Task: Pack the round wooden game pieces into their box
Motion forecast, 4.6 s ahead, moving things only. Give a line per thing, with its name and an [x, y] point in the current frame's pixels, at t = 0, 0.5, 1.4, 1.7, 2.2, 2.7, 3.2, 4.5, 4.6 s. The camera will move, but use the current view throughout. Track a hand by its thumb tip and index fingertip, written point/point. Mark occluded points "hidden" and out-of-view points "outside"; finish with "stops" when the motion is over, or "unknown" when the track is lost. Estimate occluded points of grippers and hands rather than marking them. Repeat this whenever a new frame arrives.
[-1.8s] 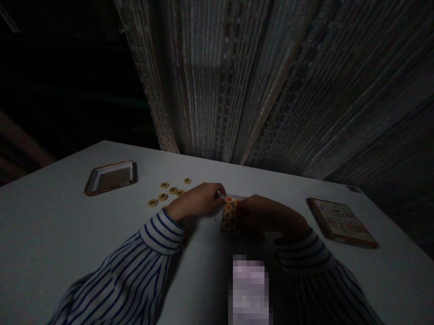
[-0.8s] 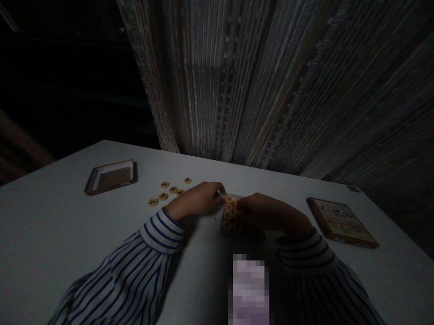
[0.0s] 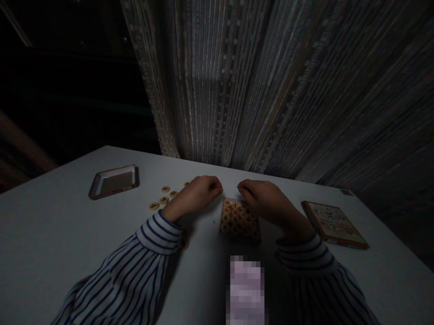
left hand: [220, 189]/[221, 193] [223, 185]/[223, 190] [192, 183]/[188, 188] [177, 182]/[177, 189] [164, 186]/[165, 187] [153, 202]/[153, 192] [153, 209]/[156, 200] [156, 203]/[157, 197] [157, 203]/[158, 196]
right hand: [241, 189]/[238, 191] [241, 187]/[238, 188] [237, 189]/[232, 188] [233, 191]/[228, 190] [229, 193]/[224, 184] [219, 199]/[213, 193] [189, 200]/[185, 192] stops

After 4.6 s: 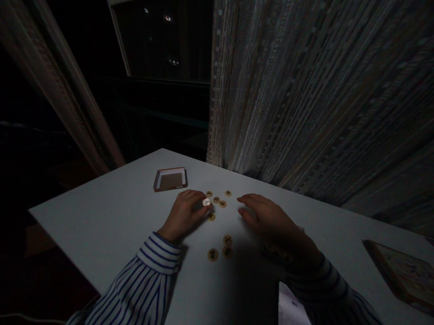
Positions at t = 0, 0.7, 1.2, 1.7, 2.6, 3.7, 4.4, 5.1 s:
round wooden game piece: [207, 202] [217, 207] [222, 211] [238, 220] [272, 225] [295, 212] [298, 213] [298, 220]
left hand: [210, 206]/[209, 199] [219, 213]/[219, 204] [224, 216]/[223, 206] [242, 228]/[238, 215] [277, 235]/[270, 220] [295, 209]/[294, 207] [295, 211]/[297, 212] [293, 218]/[296, 219]
right hand: [241, 210]/[236, 201] [245, 211]/[239, 201] [259, 218]/[252, 209] [262, 222]/[253, 216] [278, 226]/[271, 223] [305, 212]/[293, 211] [302, 218]/[294, 211] [300, 224]/[291, 216]

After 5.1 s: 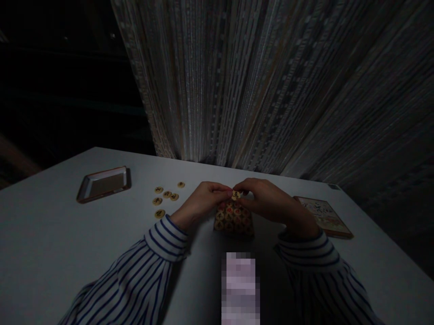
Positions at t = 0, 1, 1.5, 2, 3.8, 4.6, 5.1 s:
round wooden game piece: [236, 195] [237, 207] [237, 211] [235, 212] hidden hidden hidden
left hand: [232, 195]/[235, 195] [225, 209]/[231, 213] [225, 211]/[225, 217] [227, 213]/[225, 219] unknown
right hand: [236, 198]/[232, 193] [245, 210]/[238, 208] [246, 213]/[241, 215] [248, 215]/[241, 217] [245, 218]/[240, 219] [243, 200]/[243, 204] [244, 174]/[243, 178]

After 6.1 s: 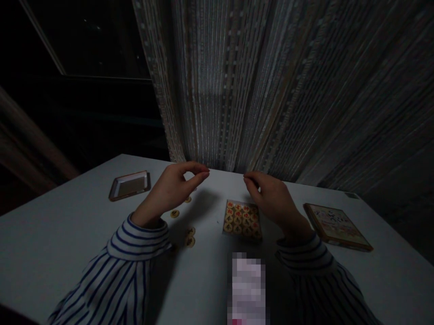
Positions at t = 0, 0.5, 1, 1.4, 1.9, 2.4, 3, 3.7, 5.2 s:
round wooden game piece: hidden hidden hidden hidden hidden [194, 186] [200, 181] [211, 177] [231, 188]
left hand: [209, 173]/[207, 174] [198, 180]/[197, 182] [196, 177]/[196, 172] [194, 181]/[195, 175] [195, 189]/[194, 189] [195, 188]/[196, 188] [200, 182]/[200, 172] [211, 181]/[213, 170] [230, 194]/[232, 187]
right hand: [247, 181]/[242, 179] [243, 184]/[238, 181] [230, 176]/[227, 168] [224, 180]/[223, 173] [225, 183]/[223, 176] [223, 187]/[221, 179] [223, 188]/[221, 180] [224, 180]/[219, 178] [237, 192]/[231, 186]

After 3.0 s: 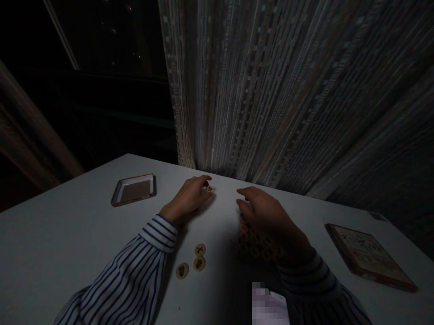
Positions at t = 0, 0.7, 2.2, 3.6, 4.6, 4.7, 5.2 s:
round wooden game piece: [212, 190] [228, 190] [257, 208] [269, 219] [278, 229] [278, 229] [282, 236]
left hand: [211, 192]/[212, 179] [227, 194]/[230, 181] [255, 215]/[256, 205] [263, 221]/[265, 216] [255, 232]/[259, 226] [254, 232]/[258, 226] [250, 236]/[251, 223]
right hand: [240, 201]/[236, 191] [242, 193]/[235, 190] [264, 214]/[256, 205] [269, 231]/[265, 217] [281, 235]/[271, 222] [281, 238]/[273, 226] [281, 245]/[272, 235]

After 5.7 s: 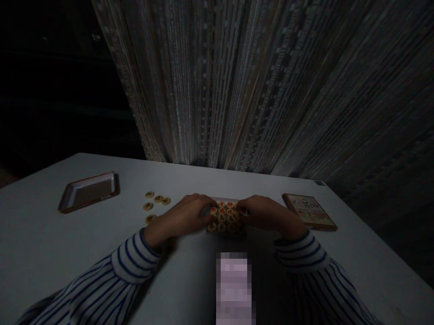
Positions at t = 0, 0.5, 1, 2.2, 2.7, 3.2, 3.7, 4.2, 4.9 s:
left hand: [214, 216]/[218, 205] [214, 217]/[218, 206] [213, 216]/[218, 204] [213, 217]/[217, 206] [214, 218]/[218, 207] [214, 217]/[218, 207] [209, 195]/[211, 196] [211, 193]/[212, 193] [200, 177]/[200, 173]
right hand: [244, 217]/[240, 216] [243, 217]/[242, 218] [244, 218]/[241, 217] [246, 219]/[241, 219] [247, 219]/[241, 219] [246, 215]/[242, 216] [244, 183]/[240, 182] [245, 183]/[240, 182] [233, 175]/[226, 170]

